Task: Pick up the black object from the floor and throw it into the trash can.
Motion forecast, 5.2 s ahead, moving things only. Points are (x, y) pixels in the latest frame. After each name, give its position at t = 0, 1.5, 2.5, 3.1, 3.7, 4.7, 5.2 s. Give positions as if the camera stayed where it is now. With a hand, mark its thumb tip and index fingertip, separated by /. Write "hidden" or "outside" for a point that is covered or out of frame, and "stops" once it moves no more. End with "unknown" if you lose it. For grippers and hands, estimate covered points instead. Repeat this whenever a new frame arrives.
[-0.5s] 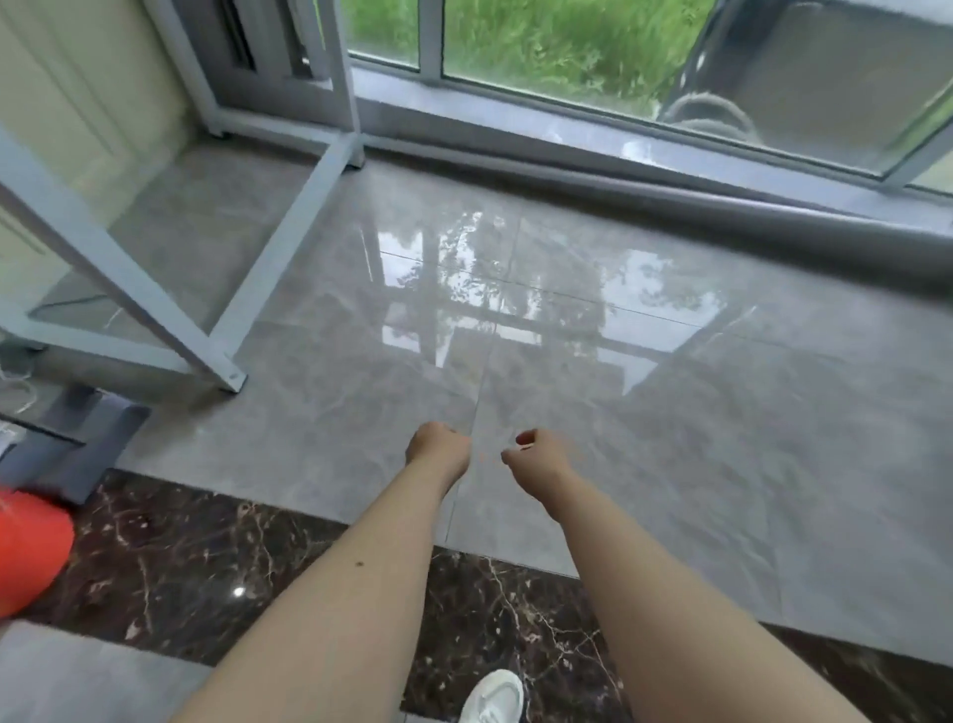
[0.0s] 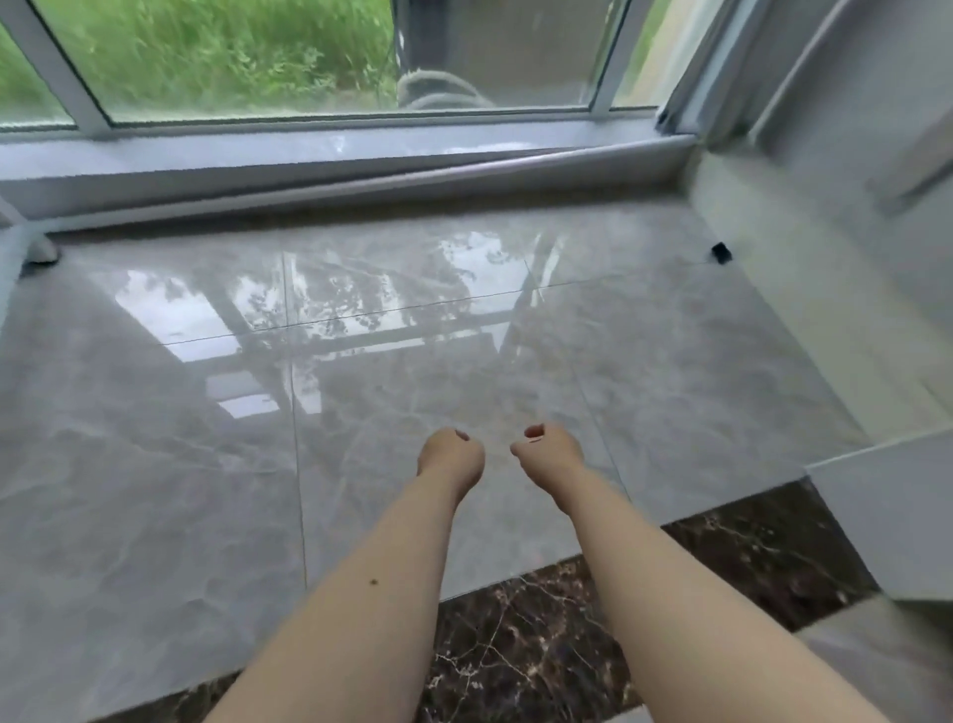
small black glossy object: (721, 253) (721, 253) (721, 253) (721, 253) (721, 253) (727, 256) (731, 225)
left hand: (465, 450)/(471, 458) (768, 253)/(777, 259) (789, 182)/(796, 184) (782, 191)/(773, 197) (755, 210)/(747, 213) (727, 249)/(715, 251) (728, 216)/(723, 218)
right hand: (516, 443)/(527, 432) (806, 270)/(801, 271) (824, 193)/(818, 198) (803, 197)/(796, 203) (770, 218)/(765, 223) (726, 254)/(728, 260) (738, 224)/(735, 231)

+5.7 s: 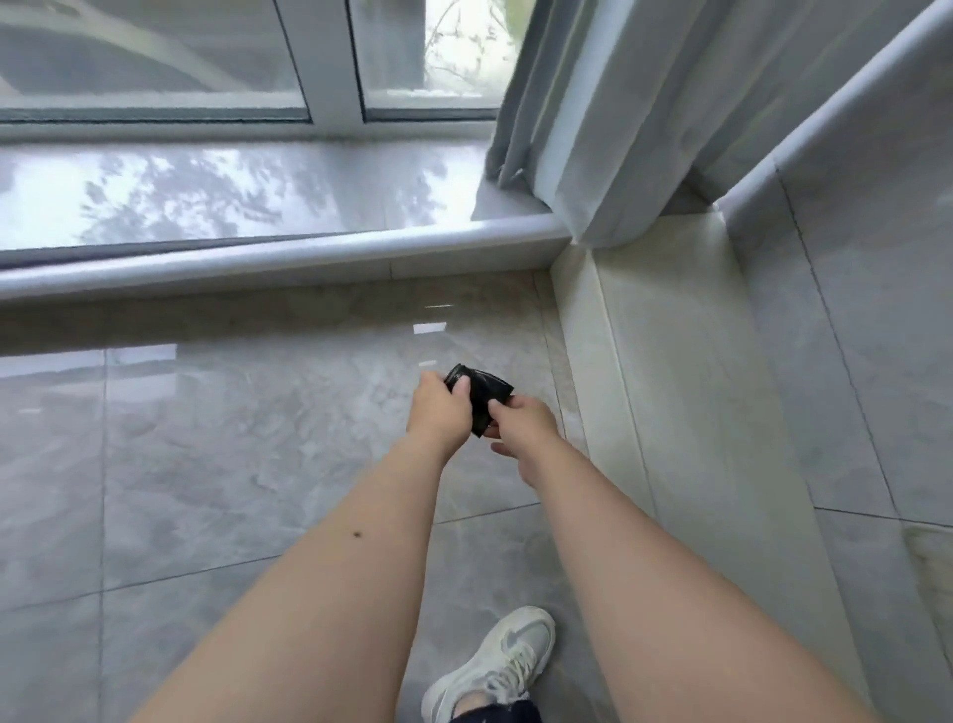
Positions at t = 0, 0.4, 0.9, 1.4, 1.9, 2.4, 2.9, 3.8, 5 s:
small black glossy object: (481, 397) (173, 424) outside hidden hidden hidden hidden hidden hidden
left hand: (458, 374)/(452, 385) (99, 395)/(134, 423) outside unknown
right hand: (495, 408)/(483, 413) (198, 437)/(198, 445) outside unknown

